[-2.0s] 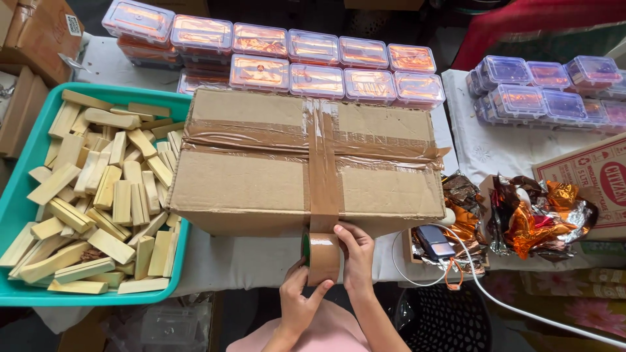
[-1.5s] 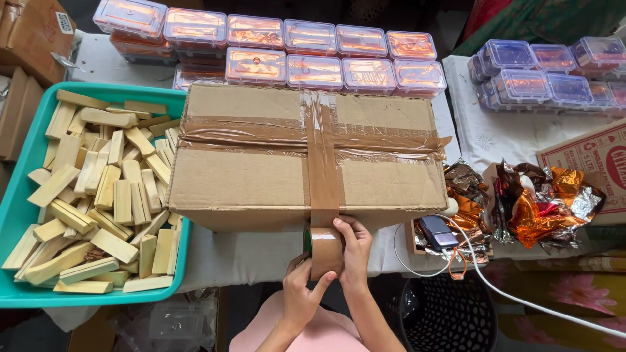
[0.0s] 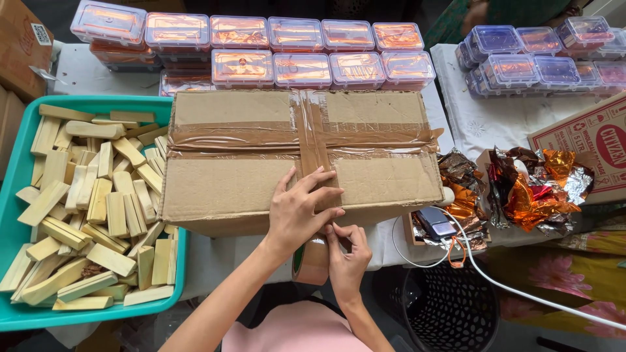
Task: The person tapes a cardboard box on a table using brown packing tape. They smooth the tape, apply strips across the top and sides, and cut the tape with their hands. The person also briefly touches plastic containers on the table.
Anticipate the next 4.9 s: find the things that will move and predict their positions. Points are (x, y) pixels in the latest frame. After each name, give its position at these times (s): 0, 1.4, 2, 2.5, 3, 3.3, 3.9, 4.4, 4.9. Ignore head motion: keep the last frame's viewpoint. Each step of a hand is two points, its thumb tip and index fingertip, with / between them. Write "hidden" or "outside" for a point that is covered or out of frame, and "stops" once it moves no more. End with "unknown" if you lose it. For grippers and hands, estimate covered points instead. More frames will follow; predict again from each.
roll of brown packing tape: (311, 262) (311, 264) (317, 258) (316, 259) (324, 261) stops
left hand: (344, 213)/(339, 191) (345, 210)/(339, 201) (322, 221)/(314, 214) (317, 249)/(303, 236) (314, 224)/(311, 229) (309, 223)/(306, 233) (305, 223)/(311, 231) (310, 219)/(313, 228) (316, 224)/(316, 227)
right hand: (328, 227)/(331, 229) (328, 229)/(331, 230) (331, 228)/(328, 224) (329, 233)/(330, 222) (327, 237)/(330, 223) stops

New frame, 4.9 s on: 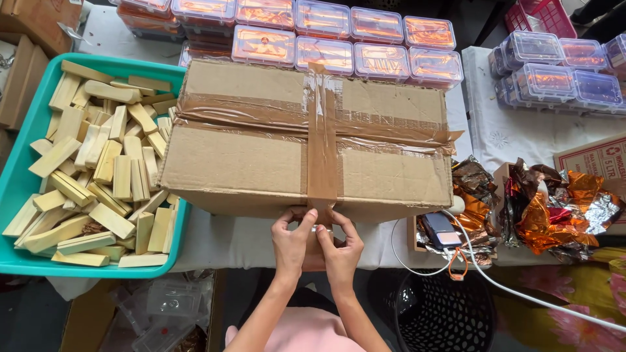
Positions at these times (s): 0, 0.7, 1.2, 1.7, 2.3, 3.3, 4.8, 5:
roll of brown packing tape: (314, 249) (317, 250) (320, 250) (317, 250) (320, 251) (317, 247) (336, 246) (337, 248)
left hand: (311, 211)/(311, 214) (310, 207)/(310, 217) (311, 214)/(311, 217) (315, 206)/(312, 216) (310, 205)/(313, 218) (308, 206)/(306, 223) (328, 200)/(327, 167) (329, 200)/(327, 167)
right hand: (320, 227)/(329, 211) (319, 229)/(327, 211) (325, 217)/(322, 210) (321, 223)/(324, 213) (326, 213)/(322, 213) (324, 206)/(324, 214) (306, 261)/(320, 265) (306, 262)/(323, 266)

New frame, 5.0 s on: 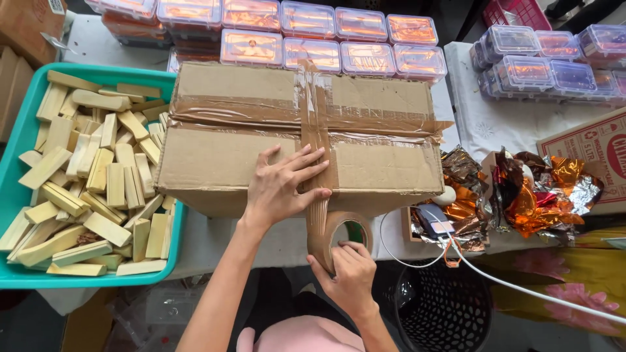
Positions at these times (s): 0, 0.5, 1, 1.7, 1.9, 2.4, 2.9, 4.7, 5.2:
roll of brown packing tape: (339, 240) (317, 239) (306, 242) (308, 253) (320, 262) (322, 261) (350, 246) hidden hidden
left hand: (330, 194)/(326, 161) (326, 213)/(320, 192) (315, 260)/(310, 248) (315, 266)/(305, 257) (326, 294)/(324, 260) (334, 309)/(327, 270) (302, 200)/(306, 177) unknown
right hand: (310, 255)/(327, 258) (315, 247)/(309, 239) (330, 248)/(318, 215) (337, 224)/(329, 209) (345, 232)/(353, 228) (338, 246)/(326, 247) (355, 242)/(354, 236) unknown

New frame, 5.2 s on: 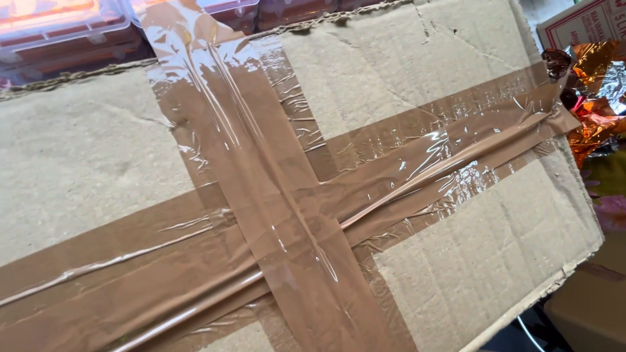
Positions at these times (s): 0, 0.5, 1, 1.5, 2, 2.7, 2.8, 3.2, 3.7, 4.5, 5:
roll of brown packing tape: hidden outside outside outside outside (567, 223) (575, 220) (579, 183) hidden hidden hidden
taped cardboard box: (284, 235) (284, 235) (284, 235) (284, 235) (284, 235) (284, 235) (284, 235) (284, 235) (284, 235) (284, 235) (219, 256)

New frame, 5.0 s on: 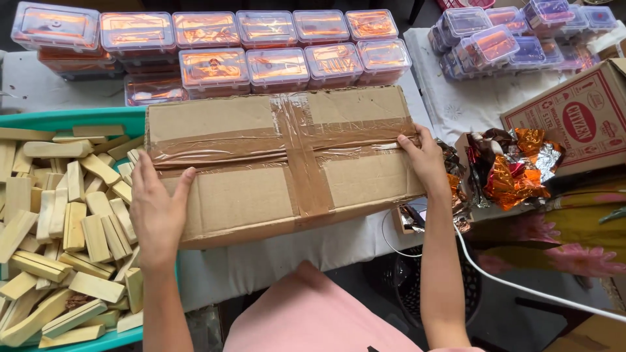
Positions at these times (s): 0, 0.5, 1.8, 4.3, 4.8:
left hand: (194, 170)/(136, 151) (135, 175)/(147, 158) (132, 182)/(155, 159) unknown
right hand: (401, 135)/(412, 124) (436, 125)/(415, 123) (422, 133)/(408, 120) (362, 145)/(376, 114) (357, 148)/(373, 116)

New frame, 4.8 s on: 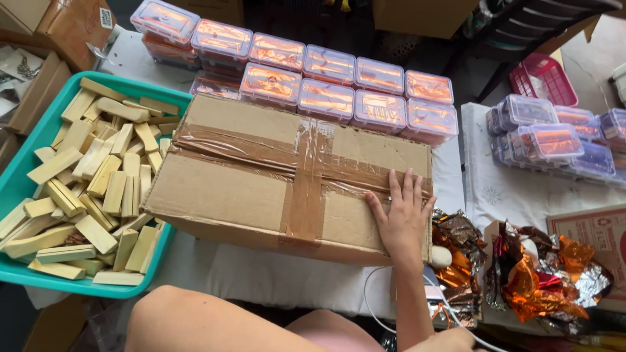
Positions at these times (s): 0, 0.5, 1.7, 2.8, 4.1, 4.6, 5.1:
clear plastic container with orange foil and a red dot: (271, 84) (271, 84) (281, 98) (255, 90) (216, 80) stops
right hand: (369, 195)/(395, 171) (369, 195)/(394, 171) (398, 232)/(416, 203) (380, 202)/(398, 178) (372, 192)/(392, 167) stops

